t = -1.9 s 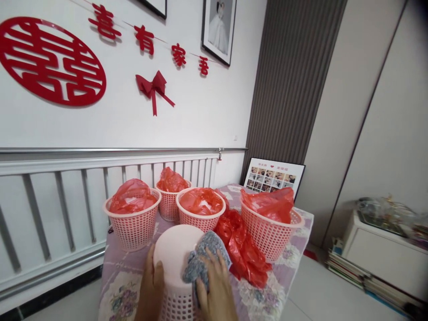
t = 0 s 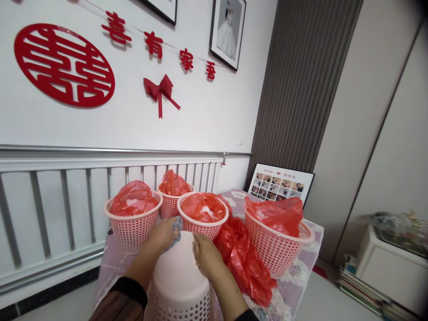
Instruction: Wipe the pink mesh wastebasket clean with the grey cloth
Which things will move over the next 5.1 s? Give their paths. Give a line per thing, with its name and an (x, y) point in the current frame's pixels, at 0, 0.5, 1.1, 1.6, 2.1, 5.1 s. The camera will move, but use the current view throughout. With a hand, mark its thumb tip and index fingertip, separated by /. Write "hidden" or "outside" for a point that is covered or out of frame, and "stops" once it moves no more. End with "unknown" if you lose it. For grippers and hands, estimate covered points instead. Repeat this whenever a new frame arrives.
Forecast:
grey cloth: (176, 230) (162, 253) (183, 235) (155, 246) (139, 297) (147, 303)
left hand: (176, 229)/(176, 220) (165, 276)/(171, 266) (183, 237)/(187, 232) (153, 240)/(157, 233) (135, 309)/(139, 294) (141, 317)/(145, 295)
right hand: (196, 240)/(192, 235) (196, 241)/(192, 234) (197, 240)/(192, 234) (197, 240)/(193, 233) (195, 240)/(193, 233) (176, 240)/(184, 229)

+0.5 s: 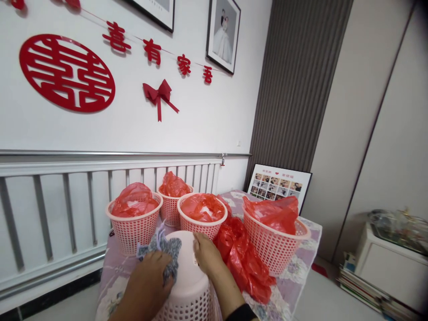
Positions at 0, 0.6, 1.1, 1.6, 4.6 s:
grey cloth: (163, 251) (183, 235) (156, 246) (141, 296) (149, 302)
left hand: (166, 273)/(172, 264) (183, 237)/(186, 231) (154, 240)/(158, 233) (137, 307)/(141, 293) (143, 315)/(146, 295)
right hand: (196, 240)/(192, 234) (196, 240)/(192, 233) (196, 239)/(192, 233) (195, 239)/(192, 232) (176, 240)/(184, 229)

